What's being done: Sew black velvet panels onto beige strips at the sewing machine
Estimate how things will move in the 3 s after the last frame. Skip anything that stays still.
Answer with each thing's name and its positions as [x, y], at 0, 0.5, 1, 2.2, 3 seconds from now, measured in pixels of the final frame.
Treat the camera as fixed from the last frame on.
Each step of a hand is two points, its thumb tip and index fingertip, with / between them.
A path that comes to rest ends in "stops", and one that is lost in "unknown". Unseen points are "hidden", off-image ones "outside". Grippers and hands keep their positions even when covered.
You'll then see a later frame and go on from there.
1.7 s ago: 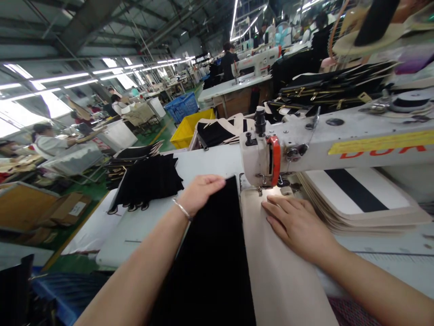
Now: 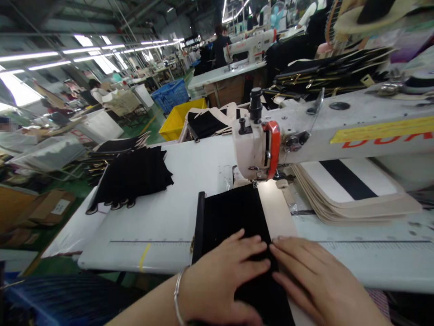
black velvet zipper panel: [234, 240] [234, 238] [231, 221] [226, 168] [224, 162]
beige strip: [281, 231] [286, 245] [280, 226] [268, 188] [266, 184]
left hand: [265, 301]/[271, 256] [267, 285]/[277, 252] [266, 263]/[274, 245] [252, 202]/[259, 201] [247, 191]/[255, 190]
right hand: [281, 271]/[271, 244] outside/[286, 299] unknown

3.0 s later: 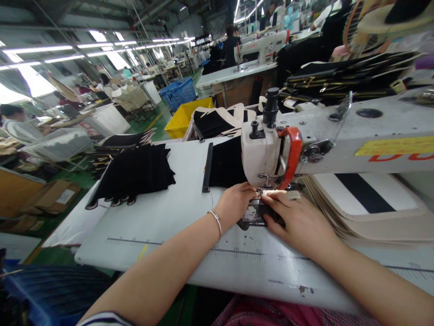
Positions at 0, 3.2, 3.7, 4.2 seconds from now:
black velvet zipper panel: [229, 165] [88, 224] stops
beige strip with black stripe: [366, 195] [301, 296] [294, 290] [270, 314]
left hand: [251, 198]/[260, 197] [294, 280]/[303, 250] [282, 266]/[285, 234] [252, 282]/[250, 251]

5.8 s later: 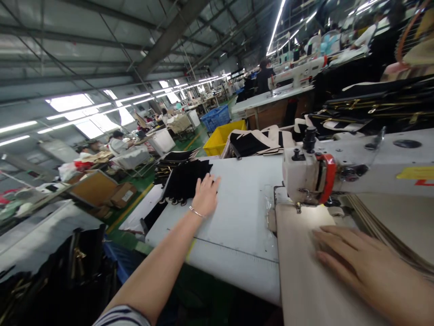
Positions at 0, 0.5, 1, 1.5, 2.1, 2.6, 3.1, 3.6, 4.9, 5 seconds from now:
beige strip with black stripe: [315, 272] [317, 273] [330, 299] [349, 314] [351, 308] [352, 311] [353, 307] [334, 265] [333, 260] [331, 253]
black velvet zipper panel: [186, 178] [189, 173] [256, 250] [275, 283] [279, 278] [280, 280] [282, 277] [278, 258] [277, 238] [275, 231]
left hand: [215, 197]/[221, 181] [194, 192]/[198, 180] [266, 203]/[262, 197] [294, 216]/[290, 217] [290, 212]/[289, 214] [295, 216]/[294, 218] [299, 231]/[303, 223] outside/[332, 321] [313, 294]/[323, 283] [312, 299]/[323, 291]
right hand: [324, 262]/[316, 240] [310, 247]/[302, 223] [313, 241]/[302, 223] [314, 240]/[305, 221] [308, 243]/[304, 217] [308, 244]/[304, 221] [309, 244]/[304, 220] outside/[327, 288] outside/[322, 299] [342, 320]/[321, 293]

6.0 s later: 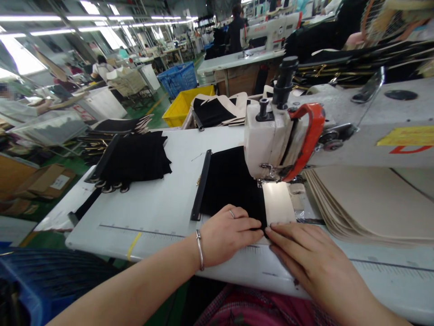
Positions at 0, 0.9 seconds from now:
beige strip with black stripe: [279, 201] [274, 187]
black velvet zipper panel: [231, 184] [228, 159]
left hand: [255, 239]/[264, 236] [251, 195]/[260, 194]
right hand: [279, 251]/[267, 233] [270, 209]/[263, 195]

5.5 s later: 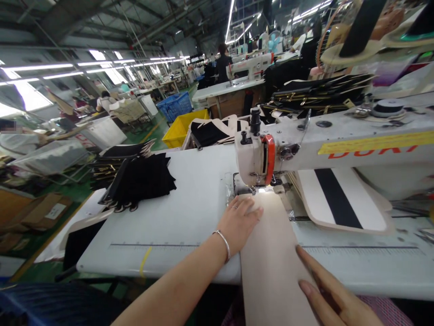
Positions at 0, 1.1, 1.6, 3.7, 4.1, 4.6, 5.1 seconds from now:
beige strip: [273, 258] [267, 250] [264, 238] [276, 267] [295, 269] [294, 266] [293, 266]
black velvet zipper panel: [141, 179] [141, 179] [140, 179] hidden [243, 261] [242, 252] [240, 253]
left hand: [259, 222]/[264, 212] [247, 215]/[254, 204] [150, 196]/[152, 191] unknown

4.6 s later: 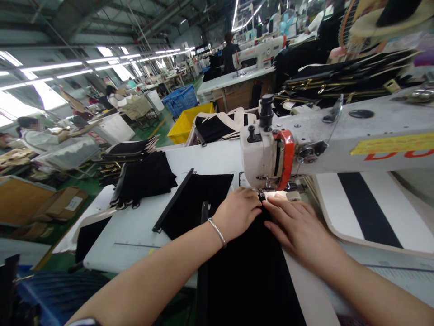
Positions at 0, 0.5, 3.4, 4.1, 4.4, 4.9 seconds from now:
beige strip: [309, 283] [307, 282] [290, 239] [282, 213] [280, 203] [277, 195]
black velvet zipper panel: [248, 270] [245, 270] [236, 233] [233, 197] [231, 186] [228, 171]
left hand: [260, 207]/[262, 206] [258, 215]/[265, 208] [276, 276]/[279, 255] [264, 253]/[273, 245] [259, 231]/[268, 226] [256, 208]/[263, 203]

